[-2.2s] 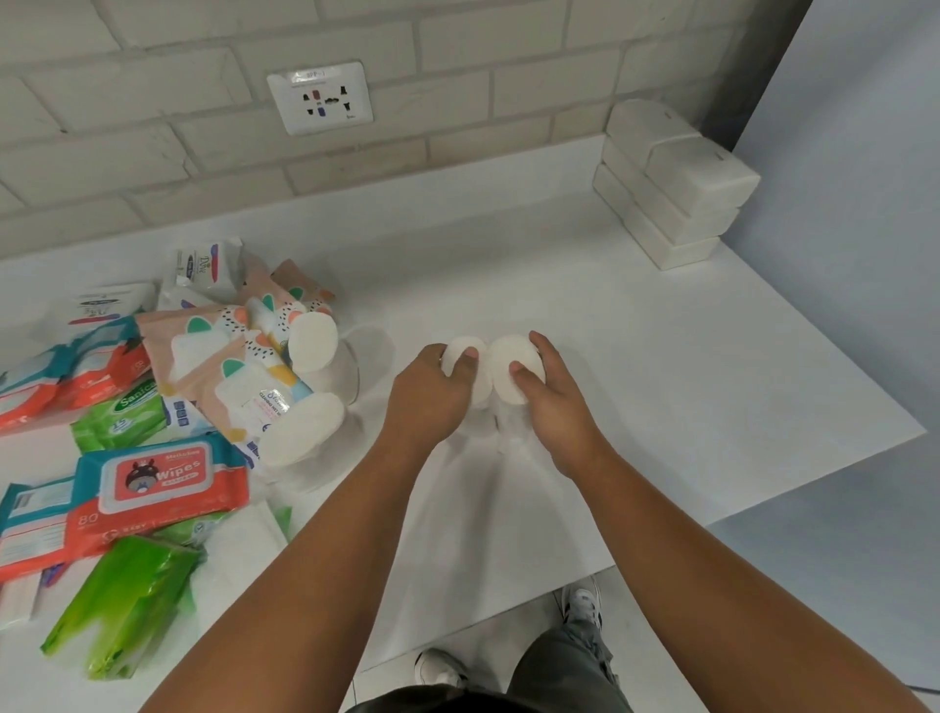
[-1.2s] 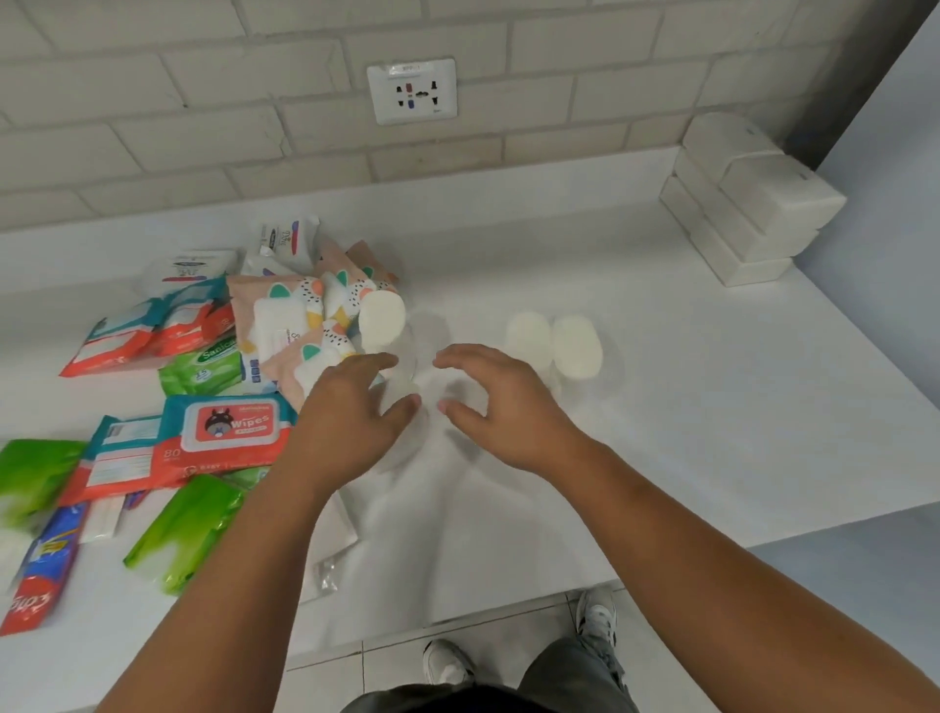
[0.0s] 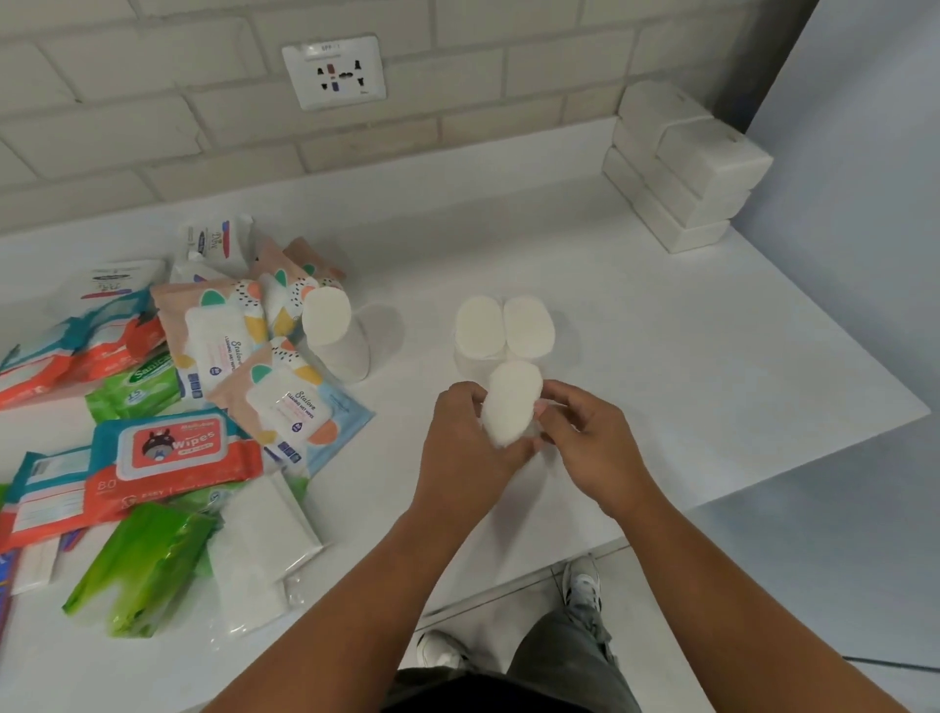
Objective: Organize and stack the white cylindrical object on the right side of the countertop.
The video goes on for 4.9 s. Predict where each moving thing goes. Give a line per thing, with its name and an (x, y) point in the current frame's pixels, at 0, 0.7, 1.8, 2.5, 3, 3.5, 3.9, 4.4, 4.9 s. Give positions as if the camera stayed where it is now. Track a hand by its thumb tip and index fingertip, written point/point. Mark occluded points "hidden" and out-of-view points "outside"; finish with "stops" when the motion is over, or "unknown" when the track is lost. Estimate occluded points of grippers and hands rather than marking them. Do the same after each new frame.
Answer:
white tissue roll: (479, 337) (479, 337) (479, 337) (479, 337) (479, 337) (502, 314) (546, 271) (585, 214) (568, 166)
white tissue roll: (529, 331) (529, 331) (529, 331) (529, 331) (529, 331) (548, 308) (585, 264) (620, 206) (601, 159)
white tissue roll: (511, 404) (533, 402) (529, 404) (533, 399) (535, 399) (553, 370) (599, 318) (641, 251) (619, 203)
white tissue roll: (335, 331) (335, 331) (442, 404) (484, 408) (484, 398) (508, 386) (561, 341) (606, 273) (589, 218)
left hand: (541, 442)/(493, 400) (438, 364)/(406, 334) (461, 415)/(417, 365) (531, 442)/(461, 360) (492, 377)/(438, 335) (494, 335)/(489, 318) (538, 294)/(535, 274) (584, 233)/(577, 216) (581, 173)/(565, 171)
right hand: (537, 405)/(530, 380) (552, 379)/(565, 354) (531, 390)/(560, 338) (528, 387)/(548, 341) (539, 378)/(569, 338) (564, 351)/(577, 327) (606, 299)/(598, 281) (641, 238)/(632, 223) (618, 186)/(610, 181)

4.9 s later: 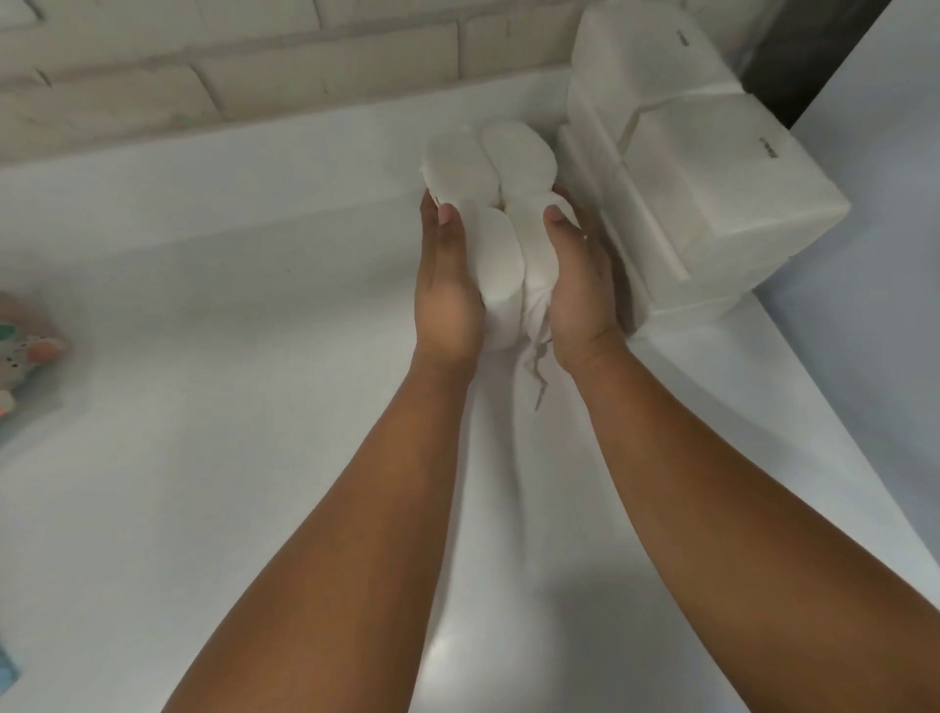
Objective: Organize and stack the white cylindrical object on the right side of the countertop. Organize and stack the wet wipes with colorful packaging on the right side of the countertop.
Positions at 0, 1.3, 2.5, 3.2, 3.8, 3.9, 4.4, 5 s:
white tissue roll: (519, 159) (517, 138) stops
white tissue roll: (543, 250) (544, 229) stops
white tissue roll: (493, 268) (481, 241) stops
pastel patterned wet wipes pack: (4, 670) (4, 670) outside outside outside outside outside outside
left hand: (459, 200)/(455, 179) (423, 249)/(413, 243) outside outside outside outside (34, 632)/(36, 661) outside
right hand: (540, 219)/(536, 201) (566, 261)/(582, 238) outside outside (31, 696)/(78, 645) (80, 678)/(120, 625) (183, 618)/(237, 521) outside

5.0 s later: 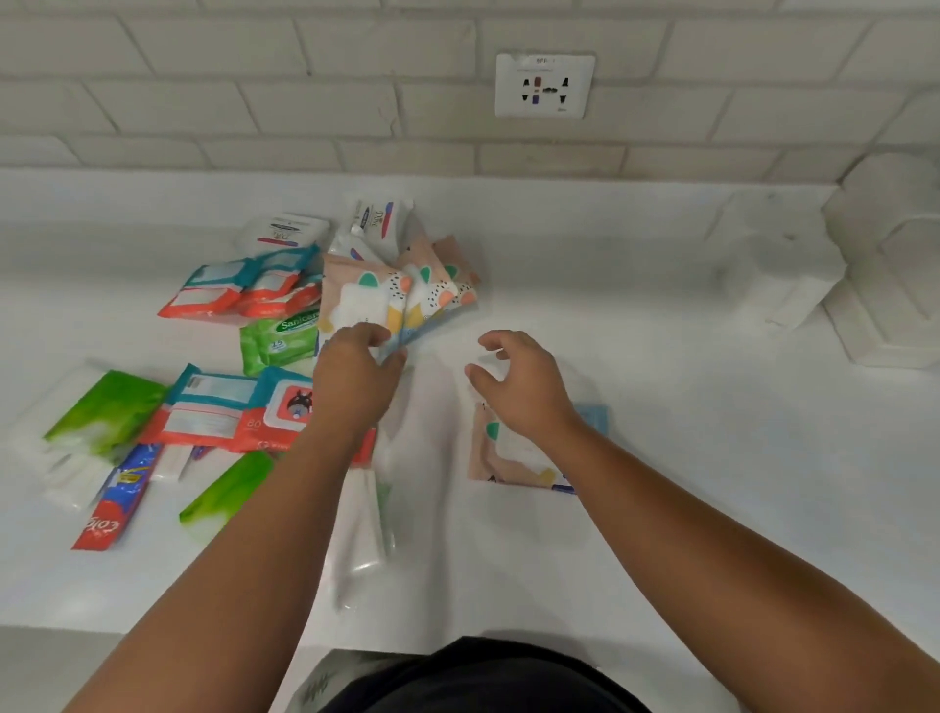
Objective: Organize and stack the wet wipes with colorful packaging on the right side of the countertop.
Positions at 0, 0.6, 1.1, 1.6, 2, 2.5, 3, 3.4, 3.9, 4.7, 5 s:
pastel patterned wet wipes pack: (363, 303) (371, 318) (354, 291) (459, 360) (536, 422) (537, 438) (528, 459) stops
pastel patterned wet wipes pack: (427, 290) (427, 290) (427, 290) (427, 290) (427, 290) (427, 290) (427, 290) (415, 299) (416, 293) (489, 363) (521, 338)
left hand: (401, 345)/(386, 335) (352, 322)/(332, 295) (341, 298)/(343, 280) (415, 332)/(416, 350) (500, 380)/(496, 398) (509, 385)/(487, 407) (456, 348)/(445, 348) (390, 294)/(387, 280) (402, 329)/(391, 297) (467, 308)/(435, 306) (462, 311)/(444, 324)
right hand: (468, 368)/(481, 341) (361, 361)/(368, 350) (386, 324)/(383, 320) (519, 345)/(499, 357) (597, 382)/(588, 414) (604, 415)/(613, 446) (572, 368)/(586, 362) (433, 293)/(451, 285) (419, 290)/(418, 284) (508, 298)/(510, 308) (554, 369)/(543, 365)

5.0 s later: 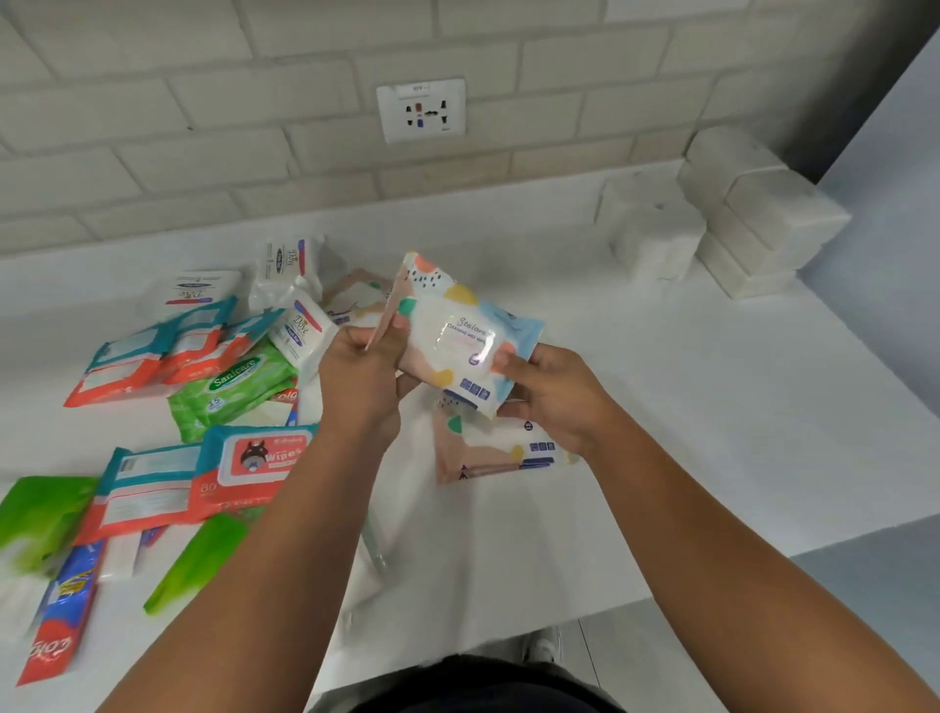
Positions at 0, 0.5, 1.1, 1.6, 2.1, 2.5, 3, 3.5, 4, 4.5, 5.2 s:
pastel patterned wet wipes pack: (460, 337) (498, 386) (504, 417) (488, 440) stops
pastel patterned wet wipes pack: (360, 309) (360, 309) (360, 309) (360, 309) (379, 338) (378, 339) (385, 312) (399, 264) (478, 312) (490, 387) (488, 423)
left hand: (400, 323)/(386, 338) (439, 369)/(450, 374) (439, 395)/(446, 424) (424, 371)/(423, 391) (375, 337)/(373, 303) (377, 365)/(378, 309) (386, 313)/(384, 268) (395, 270)/(377, 243) (419, 303)/(426, 297) (441, 361)/(444, 383) (415, 352)/(399, 352)
right hand: (496, 355)/(486, 355) (542, 344)/(551, 379) (547, 389)/(553, 415) (554, 363)/(567, 363) (410, 340)/(431, 334) (402, 351)/(418, 347) (405, 310)/(414, 304) (448, 305)/(472, 290) (525, 311)/(509, 310) (547, 357)/(558, 386) (549, 346)/(555, 339)

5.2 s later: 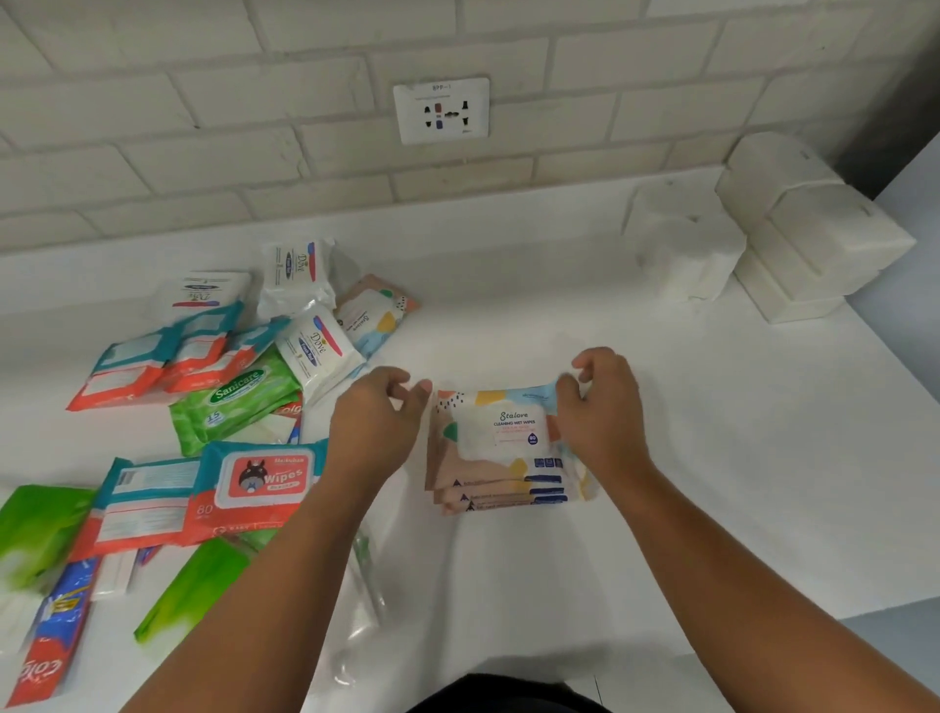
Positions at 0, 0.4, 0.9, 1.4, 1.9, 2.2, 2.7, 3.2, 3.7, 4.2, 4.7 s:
pastel patterned wet wipes pack: (499, 435) (499, 435) (499, 435) (499, 435) (499, 435) (499, 435) (499, 435) (499, 435) (499, 435) (509, 468) (507, 467)
pastel patterned wet wipes pack: (369, 318) (369, 318) (380, 318) (388, 311) (419, 300) (425, 270) (494, 350) (503, 404) (502, 430) (505, 432) (510, 443)
left hand: (423, 376)/(407, 373) (389, 322)/(377, 309) (378, 322)/(371, 293) (399, 330)/(381, 269) (431, 312)/(416, 293) (438, 277)/(424, 259) (424, 337)/(441, 334) (439, 378)/(448, 387) (444, 398)/(443, 403) (488, 453)/(455, 442) (467, 456)/(453, 420)
right hand: (568, 375)/(575, 367) (416, 326)/(429, 314) (390, 297)/(400, 305) (388, 285)/(391, 291) (432, 262)/(447, 255) (470, 275)/(496, 251) (548, 345)/(531, 351) (562, 375)/(575, 399) (554, 406)/(572, 419) (511, 375)/(523, 385) (523, 416)/(525, 430)

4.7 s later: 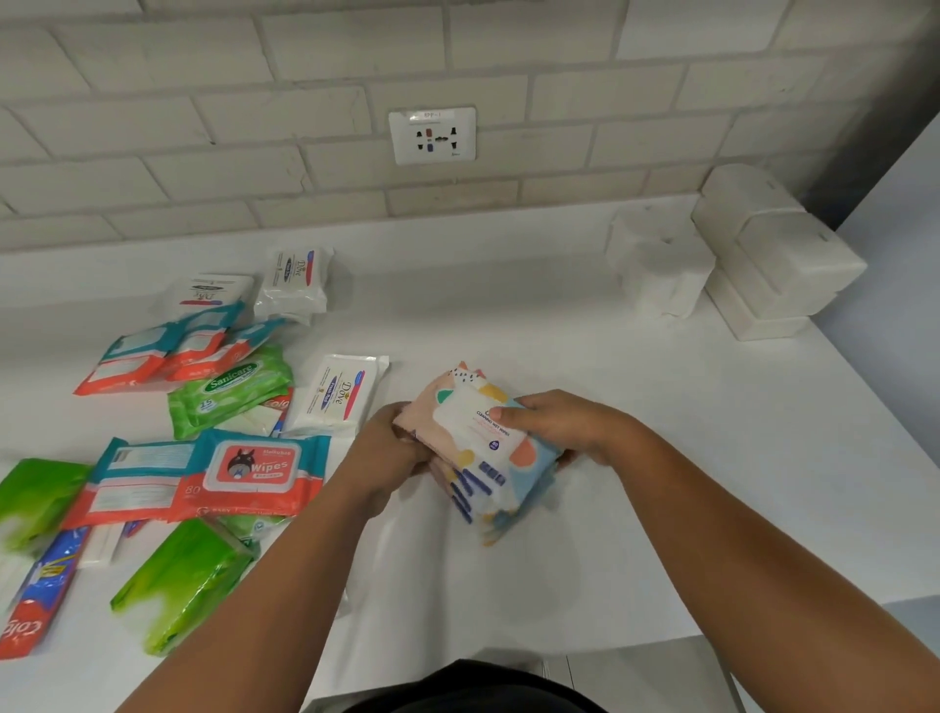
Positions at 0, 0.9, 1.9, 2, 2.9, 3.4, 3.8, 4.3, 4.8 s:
pastel patterned wet wipes pack: (479, 492) (494, 530) (589, 401) (589, 388) (573, 315) (576, 311) (574, 311) (578, 305) (589, 290)
pastel patterned wet wipes pack: (479, 484) (494, 523) (589, 395) (590, 382) (574, 309) (577, 305) (575, 305) (578, 300) (588, 284)
pastel patterned wet wipes pack: (479, 475) (493, 515) (589, 389) (590, 375) (575, 303) (578, 299) (576, 298) (579, 292) (587, 279)
pastel patterned wet wipes pack: (479, 465) (492, 507) (588, 383) (588, 371) (574, 298) (577, 294) (575, 294) (578, 287) (586, 272)
pastel patterned wet wipes pack: (477, 437) (489, 447) (589, 329) (590, 318) (573, 253) (573, 248) (572, 249) (574, 246) (578, 240)
left hand: (437, 448)/(428, 415) (456, 417)/(448, 392) (566, 313)/(571, 300) (567, 300)/(570, 286) (551, 242)/(550, 238) (549, 235)/(549, 231) (552, 238)/(552, 241) (555, 243)/(534, 237) (477, 297)/(480, 284)
right hand: (489, 410)/(493, 426) (509, 419)/(500, 392) (606, 317)/(591, 311) (608, 304)/(593, 300) (588, 229)/(574, 253) (589, 228)/(576, 247) (592, 229)/(584, 250) (587, 236)/(586, 231) (519, 287)/(521, 276)

